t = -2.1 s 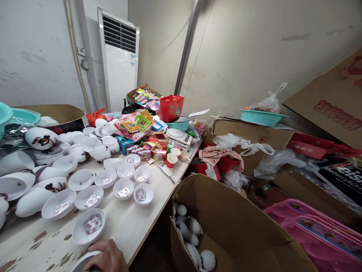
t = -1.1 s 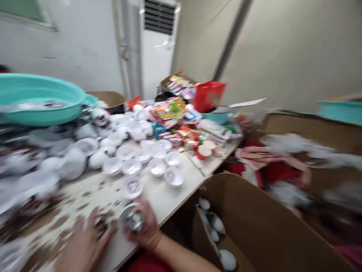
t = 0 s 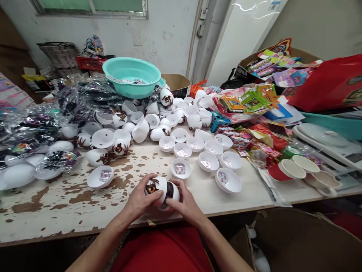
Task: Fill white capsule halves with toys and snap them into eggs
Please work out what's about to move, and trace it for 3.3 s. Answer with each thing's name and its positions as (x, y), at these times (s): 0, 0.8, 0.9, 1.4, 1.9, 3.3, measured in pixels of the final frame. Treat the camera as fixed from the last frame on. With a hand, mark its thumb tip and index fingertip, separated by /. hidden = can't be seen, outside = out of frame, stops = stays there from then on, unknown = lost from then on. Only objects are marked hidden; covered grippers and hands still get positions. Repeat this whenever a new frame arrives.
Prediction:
white capsule top with brown print: (157, 188) (154, 194) (155, 195) (156, 205) (157, 208) (160, 214)
white capsule half with dark toy: (173, 194) (174, 200) (175, 198) (179, 207) (178, 206) (178, 214)
left hand: (161, 190)/(157, 177) (158, 196)/(153, 179) (158, 193)/(153, 179) (161, 215)/(157, 190) (161, 220)/(160, 193) (167, 201)/(163, 196)
right hand: (164, 205)/(170, 182) (167, 223)/(172, 181) (166, 219)/(173, 181) (168, 233)/(169, 187) (165, 233)/(169, 185) (169, 226)/(172, 200)

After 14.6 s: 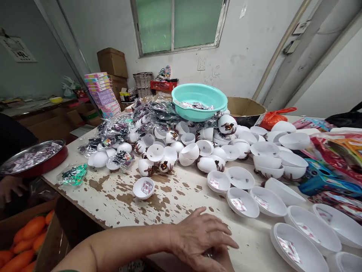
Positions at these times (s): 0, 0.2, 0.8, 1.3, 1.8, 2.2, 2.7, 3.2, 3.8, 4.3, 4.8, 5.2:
white capsule bottom half: hidden (193, 241) (215, 255) (220, 262) (219, 264) (223, 265) (227, 266) outside outside (240, 265) outside outside
white capsule top with brown print: (155, 153) (155, 153) (185, 206) (183, 212) (188, 219) (216, 252) (204, 245) (205, 255) (208, 251) (207, 248) (210, 254) (206, 261)
dark toy in clear wrapper: (206, 245) (202, 243) (229, 260) (233, 266) (230, 264) (225, 262) (218, 259) (223, 263) (230, 269) (231, 258) hidden hidden
left hand: outside/(235, 245) (188, 188)/(188, 176) (177, 190)/(178, 192) (188, 225)/(189, 200) (191, 238)/(193, 208) (222, 271)/(223, 236) (211, 249)/(205, 226) (212, 269)/(212, 235) (214, 264)/(210, 230) (216, 264)/(209, 228) outside/(217, 236) outside/(215, 245)
right hand: (172, 230)/(176, 212) (189, 243)/(194, 222) (214, 260)/(221, 237) (217, 265)/(226, 242) (217, 266)/(224, 244) (206, 268)/(210, 239) outside/(219, 238) outside/(216, 243) outside/(226, 243) outside/(232, 241) outside/(219, 239) outside/(216, 241)

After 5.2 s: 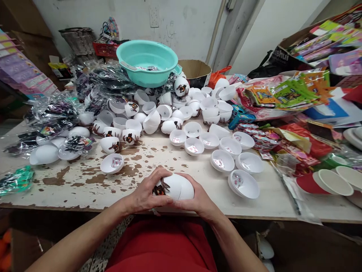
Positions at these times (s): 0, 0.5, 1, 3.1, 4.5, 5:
dark purple toy in clear wrapper: hidden hidden hidden (154, 165) (213, 201) (207, 185)
left hand: (171, 199)/(172, 176) (168, 185)/(168, 173) (173, 178)/(171, 176) (165, 168)/(160, 160) (227, 199)/(223, 188) (210, 169)/(204, 166)
right hand: (175, 203)/(175, 175) (174, 207)/(179, 174) (173, 200)/(179, 179) (301, 247)/(323, 242) (226, 183)/(211, 184) (244, 194)/(275, 188)

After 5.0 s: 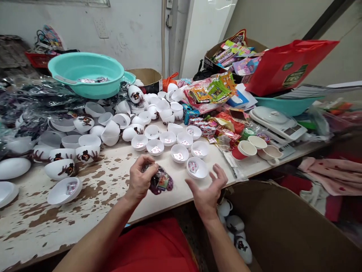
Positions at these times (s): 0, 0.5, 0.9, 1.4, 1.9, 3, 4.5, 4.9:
dark purple toy in clear wrapper: (159, 179) (149, 185) (146, 186) (147, 188) (147, 190) (142, 187) (140, 185) (140, 182)
white capsule bottom half: (197, 168) (171, 191) (151, 191) (151, 189) (143, 192) (144, 190) (139, 189) (143, 183)
white capsule top with brown print: (60, 169) (60, 169) (60, 169) (60, 169) (59, 168) (109, 185) (117, 180) (128, 186)
left hand: (159, 165)/(155, 163) (151, 178)/(150, 180) (151, 181)/(152, 181) (152, 181)/(158, 167) (66, 162)/(58, 161) (143, 197)/(145, 173) (123, 188)/(120, 168) (130, 185)/(131, 174)
right hand: (188, 176)/(209, 164) (168, 199)/(176, 177) (145, 200)/(147, 177) (138, 192)/(142, 177) (139, 196)/(147, 174) (140, 197)/(142, 177) (135, 191)/(137, 178) (130, 198)/(134, 172)

